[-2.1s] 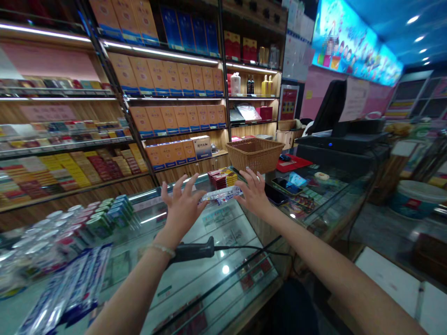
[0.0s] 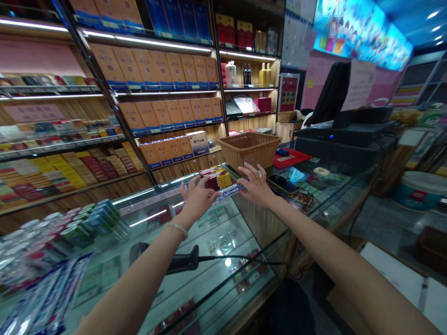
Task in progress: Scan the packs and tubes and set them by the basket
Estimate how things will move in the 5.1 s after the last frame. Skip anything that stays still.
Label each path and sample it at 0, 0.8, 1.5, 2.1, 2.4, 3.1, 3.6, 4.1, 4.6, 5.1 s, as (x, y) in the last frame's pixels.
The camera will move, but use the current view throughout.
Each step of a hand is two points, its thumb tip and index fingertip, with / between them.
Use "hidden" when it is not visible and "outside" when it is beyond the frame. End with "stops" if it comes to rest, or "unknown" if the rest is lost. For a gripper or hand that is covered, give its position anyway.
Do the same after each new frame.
long blue and white candy pack: (228, 192) (225, 196) (225, 197) (223, 197) (225, 196) (235, 200) stops
left hand: (218, 193)/(217, 197) (215, 204)/(215, 202) (216, 203)/(215, 202) (215, 201)/(213, 200) (214, 201)/(216, 194) (216, 201)/(218, 189) (218, 201)/(217, 183) (212, 199)/(209, 181) (181, 204)/(178, 186) (131, 223)/(126, 202)
right hand: (240, 189)/(238, 185) (238, 195)/(235, 192) (238, 194)/(233, 192) (236, 194)/(232, 191) (236, 193)/(230, 187) (232, 195)/(229, 175) (233, 195)/(230, 175) (230, 192)/(228, 173) (208, 197)/(206, 174) (178, 206)/(176, 182)

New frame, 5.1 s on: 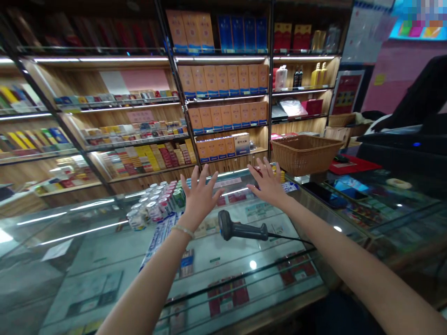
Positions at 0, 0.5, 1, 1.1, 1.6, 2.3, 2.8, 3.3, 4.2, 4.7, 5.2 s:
long blue and white candy pack: hidden hidden hidden hidden hidden hidden (173, 239) (174, 239) (171, 239) (169, 229) (193, 202)
left hand: (221, 189)/(217, 174) (192, 202)/(187, 188) (173, 216)/(168, 201) (169, 218)/(163, 203) (157, 233)/(152, 219) (166, 250)/(163, 243) (171, 252)/(169, 244) (171, 252)/(168, 244) (170, 253)/(167, 246) (164, 247)/(161, 247) (180, 214)/(178, 215)
right hand: (248, 185)/(248, 166) (230, 192)/(229, 173) (215, 198)/(213, 180) (209, 199)/(207, 180) (184, 206)/(181, 188) (175, 222)/(168, 216) (178, 220)/(166, 224) (177, 220)/(172, 224) (181, 216)/(174, 217) (186, 209)/(180, 208) (211, 196)/(208, 190)

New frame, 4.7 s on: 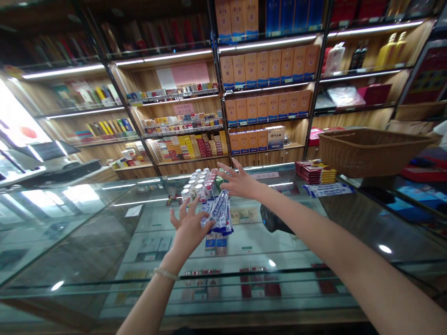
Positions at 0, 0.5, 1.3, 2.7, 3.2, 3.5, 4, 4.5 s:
long blue and white candy pack: (217, 206) (240, 185) (269, 174) (270, 181) (272, 183) (271, 181) (269, 182) (267, 182)
left hand: (211, 221)/(208, 221) (226, 195)/(223, 196) (251, 180)/(251, 177) (255, 184)/(253, 186) (259, 188)/(261, 182) (258, 188)/(260, 182) (254, 188)/(257, 184) (253, 189)/(254, 185)
right hand: (230, 192)/(224, 189) (254, 182)/(252, 176) (280, 176)/(280, 170) (281, 181)/(281, 183) (281, 179)/(281, 183) (280, 179)/(280, 179) (275, 234)/(277, 205) (278, 228)/(278, 215)

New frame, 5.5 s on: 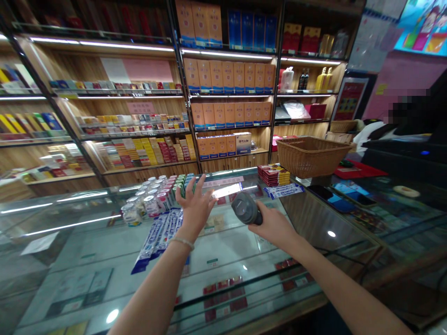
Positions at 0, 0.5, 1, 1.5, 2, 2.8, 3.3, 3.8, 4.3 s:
black handheld barcode scanner: (250, 211) (248, 211) (237, 227) (246, 225) stops
right hand: (250, 226)/(253, 213) (251, 223)/(251, 213) (241, 236)/(241, 222) (238, 227)/(236, 200) (240, 195)/(236, 188) (242, 189)/(242, 190) (239, 196)/(241, 190) (242, 193)/(243, 186) (243, 192)/(244, 183)

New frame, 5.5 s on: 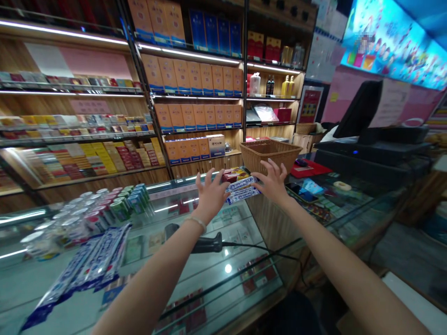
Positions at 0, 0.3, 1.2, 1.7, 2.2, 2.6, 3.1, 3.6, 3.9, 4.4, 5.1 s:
long blue and white candy pack: (240, 184) (246, 189) (247, 191) (248, 191) (247, 191) (246, 191) (243, 198) stops
left hand: (227, 193)/(229, 188) (234, 196)/(237, 192) (235, 203)/(239, 196) (236, 203)/(239, 200) (236, 202)/(238, 201) (236, 202)/(237, 200) (238, 204)/(238, 195) (239, 205)/(237, 184) (235, 199)/(233, 179) (209, 191)/(206, 174) (144, 214)/(141, 197)
right hand: (253, 183)/(252, 176) (258, 188)/(257, 181) (260, 195)/(256, 190) (262, 195)/(258, 192) (262, 198)/(257, 195) (262, 198)/(256, 194) (258, 196)/(254, 188) (256, 196)/(253, 185) (252, 194)/(250, 180) (227, 186)/(225, 172) (181, 202)/(180, 184)

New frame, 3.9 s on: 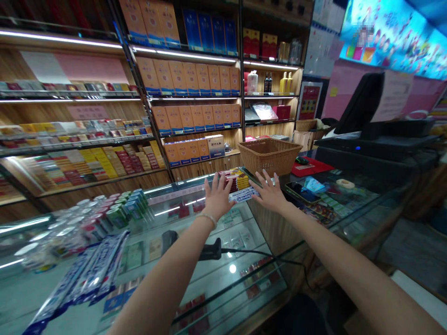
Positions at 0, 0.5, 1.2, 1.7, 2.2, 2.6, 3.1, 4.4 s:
left hand: (234, 202)/(232, 181) (207, 195)/(203, 177) (140, 222)/(137, 204) (123, 237)/(120, 221) (88, 245)/(79, 226) (87, 252)/(81, 234) (98, 287)/(97, 265) (104, 296)/(101, 284)
right hand: (252, 195)/(250, 181) (225, 189)/(223, 174) (177, 207)/(177, 189) (173, 219)/(173, 201) (161, 227)/(160, 209) (135, 232)/(132, 213) (126, 239)/(114, 231) (130, 239)/(120, 241)

